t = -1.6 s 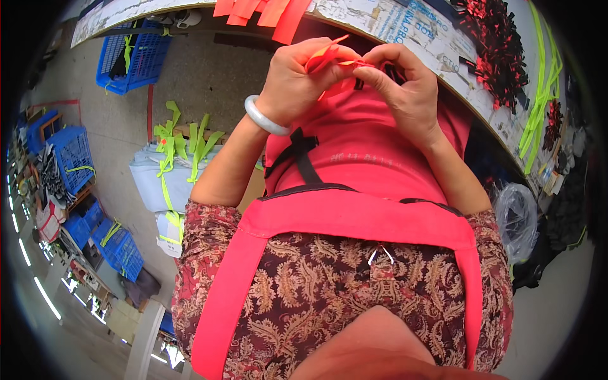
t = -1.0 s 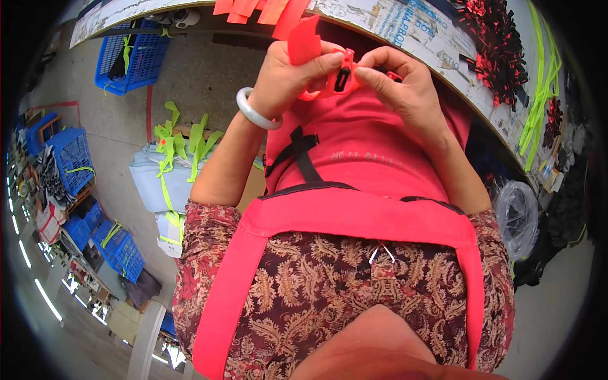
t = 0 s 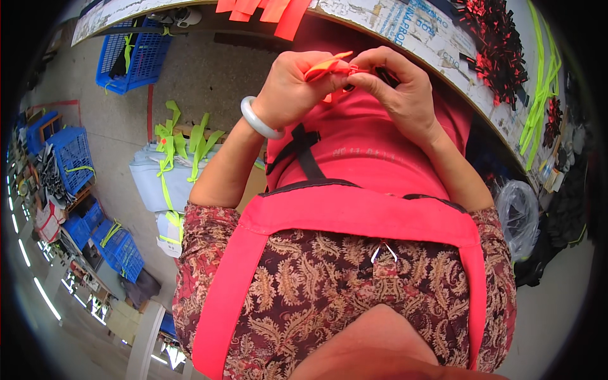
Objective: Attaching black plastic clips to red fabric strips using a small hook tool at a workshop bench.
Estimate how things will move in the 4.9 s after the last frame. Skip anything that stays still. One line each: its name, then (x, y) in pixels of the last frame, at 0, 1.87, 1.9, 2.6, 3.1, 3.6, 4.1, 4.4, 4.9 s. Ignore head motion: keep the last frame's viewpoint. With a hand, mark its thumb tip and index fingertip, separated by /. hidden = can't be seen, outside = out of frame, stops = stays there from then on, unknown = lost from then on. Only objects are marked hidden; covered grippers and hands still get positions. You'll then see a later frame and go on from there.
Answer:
black plastic clip: (349, 85) (355, 87) (355, 87) (354, 77) (354, 65) (359, 77) (362, 86) stops
left hand: (350, 79)/(352, 73) (350, 78)/(352, 81) (350, 76)/(352, 80) (348, 71)/(349, 78) (346, 63)/(347, 60) (346, 68)/(348, 63) (353, 76)/(359, 76) (350, 78)/(354, 72) (350, 82)/(354, 78)
right hand: (356, 79)/(356, 68) (357, 75)/(359, 67) (358, 73)/(360, 66) (365, 62)/(369, 58) (357, 75)/(361, 70) (366, 71)/(364, 76) (361, 73)/(361, 64) (356, 80)/(358, 68) (357, 82)/(360, 70)

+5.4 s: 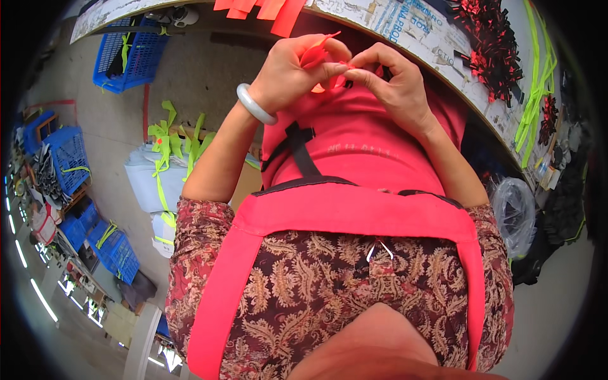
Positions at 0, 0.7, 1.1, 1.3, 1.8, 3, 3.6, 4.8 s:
red fabric strip: (336, 81) outside outside outside outside hidden hidden hidden
red fabric strip: hidden (248, 25) (282, 42) (311, 27) (311, 31) (316, 13) (309, 20) (331, 33)
bunch of red fabric strips: (315, 53) (248, 25) (265, 10) (291, 48) (308, 67) (318, 48) (312, 70) (324, 85)
black plastic clip: (348, 83) outside hidden hidden hidden hidden hidden hidden
left hand: (341, 69)/(343, 64) (288, 24)/(293, 24) (300, 4)/(313, 4) (320, 24)/(340, 22) (314, 37)/(335, 35) (345, 35)/(341, 37) (333, 34)/(336, 30) (354, 52)/(359, 52)
right hand: (352, 75)/(356, 69) outside (299, 85)/(293, 79) (316, 67)/(315, 74) (351, 28)/(342, 23) (356, 37)/(354, 36) (371, 39)/(351, 36) (373, 47)/(367, 45)

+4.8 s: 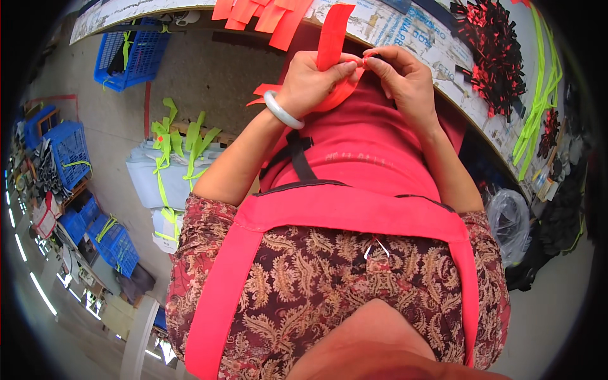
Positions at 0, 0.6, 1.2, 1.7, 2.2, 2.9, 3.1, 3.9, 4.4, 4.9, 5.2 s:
red fabric strip: (332, 46) (330, 46) (311, 41) (305, 42) (308, 45) (320, 46) (326, 49) (325, 62) (324, 58) (326, 62) (326, 66)
bunch of red fabric strips: (323, 98) (322, 98) (298, 87) (295, 89) (293, 93) (297, 90) (303, 85) (301, 83) stops
black plastic clip: hidden (375, 64) (347, 84) (354, 86) (352, 93) (361, 80) (360, 86) (345, 98) (346, 96) (349, 93) (342, 92)
left hand: (354, 65)/(360, 65) (353, 65)/(359, 63) (338, 61)/(344, 58) (334, 61)/(341, 61) (336, 69)/(341, 70) (346, 69)/(349, 67) (348, 72)/(351, 67) (341, 82)/(349, 72) stops
right hand: (373, 62)/(367, 59) (367, 66)/(361, 58) (380, 56)/(367, 53) (358, 75)/(353, 74) (358, 80)/(355, 81) (363, 65)/(359, 62) (359, 73)/(359, 64) (346, 85)/(352, 76) stops

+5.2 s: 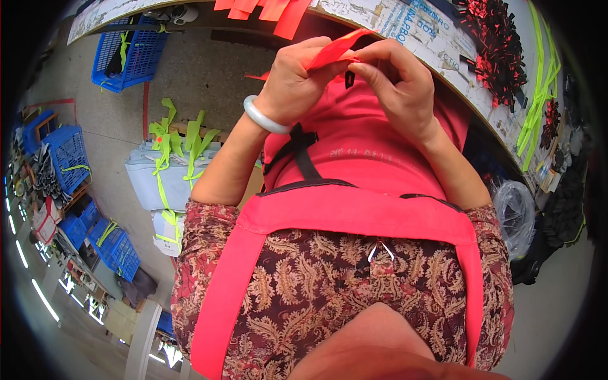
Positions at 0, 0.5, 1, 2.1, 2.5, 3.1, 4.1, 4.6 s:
red fabric strip: (333, 52) (336, 60) (331, 60) (349, 51) (357, 64) (377, 71) outside (299, 2)
red fabric strip: hidden hidden hidden hidden hidden hidden (231, 31) (324, 30)
bunch of red fabric strips: (304, 74) (300, 75) (277, 71) (280, 71) (294, 71) (302, 65) (231, 31) (323, 47)
black plastic clip: (350, 79) (353, 88) (350, 92) (354, 86) (388, 77) (397, 68) outside hidden
left hand: (347, 66)/(354, 57) (347, 72)/(352, 63) (347, 78)/(355, 67) (358, 63)/(363, 55) (375, 57)/(381, 58) (387, 46)/(391, 49) (266, 29)/(282, 27) (351, 53)/(358, 61)
right hand: (355, 68)/(361, 59) (355, 76)/(359, 64) (351, 78)/(356, 66) (361, 62)/(362, 55) (390, 53)/(389, 60) (400, 40)/(402, 47) outside (337, 28)/(332, 30)

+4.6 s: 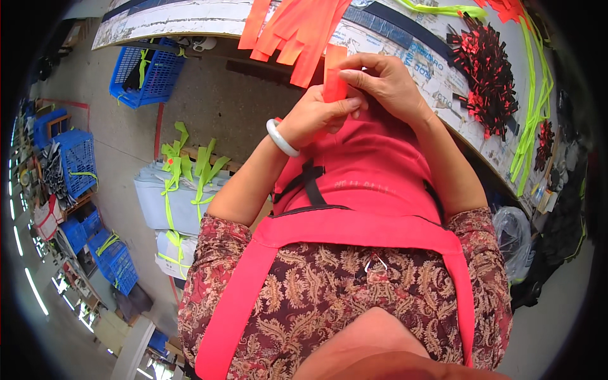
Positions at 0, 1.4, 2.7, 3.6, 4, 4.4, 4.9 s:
red fabric strip: (334, 78) (348, 113) (346, 123) (353, 106) (355, 109) (350, 107) (346, 95)
bunch of red fabric strips: (333, 93) (334, 114) (335, 104) (340, 111) (340, 113) (338, 107) (331, 96)
black plastic clip: hidden hidden hidden (381, 125) (378, 126) (363, 124) (342, 122)
left hand: (356, 100)/(362, 107) (337, 109)/(349, 100) (351, 106)/(355, 109) (356, 112)/(364, 114) (358, 115)/(364, 115) (355, 113)/(360, 109) (349, 102)/(358, 97)
right hand: (346, 76)/(341, 77) (361, 106)/(355, 111) (374, 106)/(363, 99) (373, 103)/(367, 106) (370, 104)/(366, 108) (362, 122)/(368, 110) (389, 89)/(379, 85)

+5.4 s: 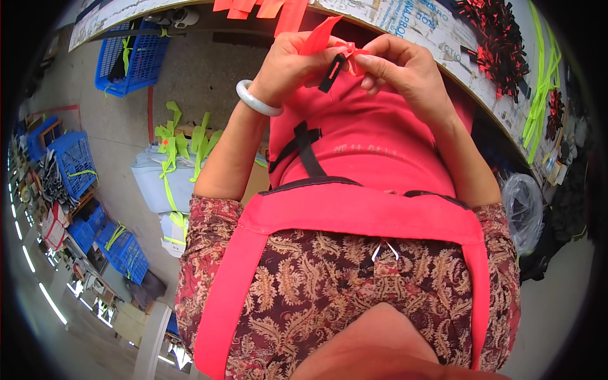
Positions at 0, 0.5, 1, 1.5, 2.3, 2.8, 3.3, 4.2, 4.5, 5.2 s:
red fabric strip: (328, 43) (329, 45) (326, 39) (324, 41) (333, 52) (333, 67) (340, 62) (331, 51) outside outside
bunch of red fabric strips: (316, 42) (320, 43) (316, 37) (317, 42) (320, 53) (322, 67) (327, 64) (284, 32) (250, 42) outside
black plastic clip: (332, 73) (334, 79) (354, 72) (358, 73) (355, 77) (352, 88) (350, 84) outside outside outside
left hand: (335, 51)/(344, 49) (341, 61)/(351, 62) (344, 46)/(350, 48) (343, 53)/(348, 52) (349, 61)/(353, 57) (346, 75)/(351, 68) (341, 65)/(353, 59) (319, 29)/(321, 25) (286, 38)/(291, 35) (395, 11)/(397, 13)
right hand: (365, 58)/(361, 60) (366, 58)/(363, 64) (364, 58)/(362, 60) (365, 55)/(361, 56) (354, 65)/(357, 55) (346, 76)/(351, 64) (350, 68)/(354, 57) (332, 78)/(322, 65) outside unknown

